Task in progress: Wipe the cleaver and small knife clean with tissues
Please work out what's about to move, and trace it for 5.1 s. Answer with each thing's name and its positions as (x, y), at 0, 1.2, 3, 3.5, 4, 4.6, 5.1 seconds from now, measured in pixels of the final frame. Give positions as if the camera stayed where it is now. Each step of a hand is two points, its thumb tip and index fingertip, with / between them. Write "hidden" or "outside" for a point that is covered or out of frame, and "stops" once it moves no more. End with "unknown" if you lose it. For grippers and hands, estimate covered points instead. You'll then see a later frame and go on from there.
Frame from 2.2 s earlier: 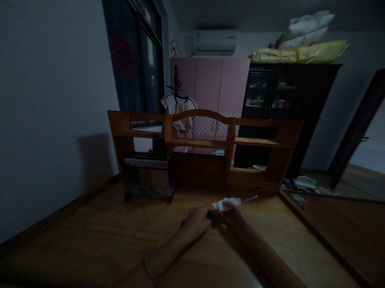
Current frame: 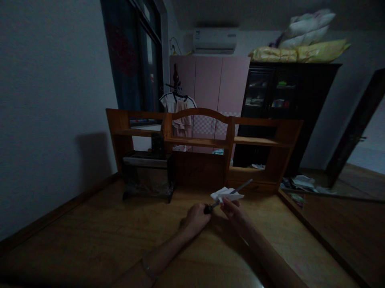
white tissue: (227, 194) (224, 199) (221, 200) (221, 197) (224, 195) (221, 199) (220, 199)
right hand: (224, 200)/(226, 197) (223, 200)/(223, 199) (219, 207)/(220, 202) (222, 202)/(221, 199) (224, 201)/(223, 199) (219, 204)/(218, 202) (219, 204)/(218, 202)

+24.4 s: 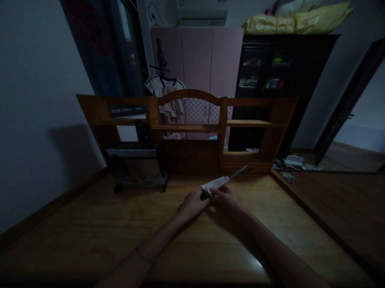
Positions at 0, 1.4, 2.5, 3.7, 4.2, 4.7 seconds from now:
small black-handled knife: (216, 186) (216, 189) (214, 180) (203, 176) (197, 180) (207, 183)
white tissue: (215, 184) hidden (214, 181) (215, 182) (207, 196) (216, 189)
left hand: (210, 198)/(208, 199) (210, 199)/(210, 198) (212, 194)/(213, 193) (206, 186)/(202, 190) (202, 186)/(198, 191) (209, 193)/(207, 196)

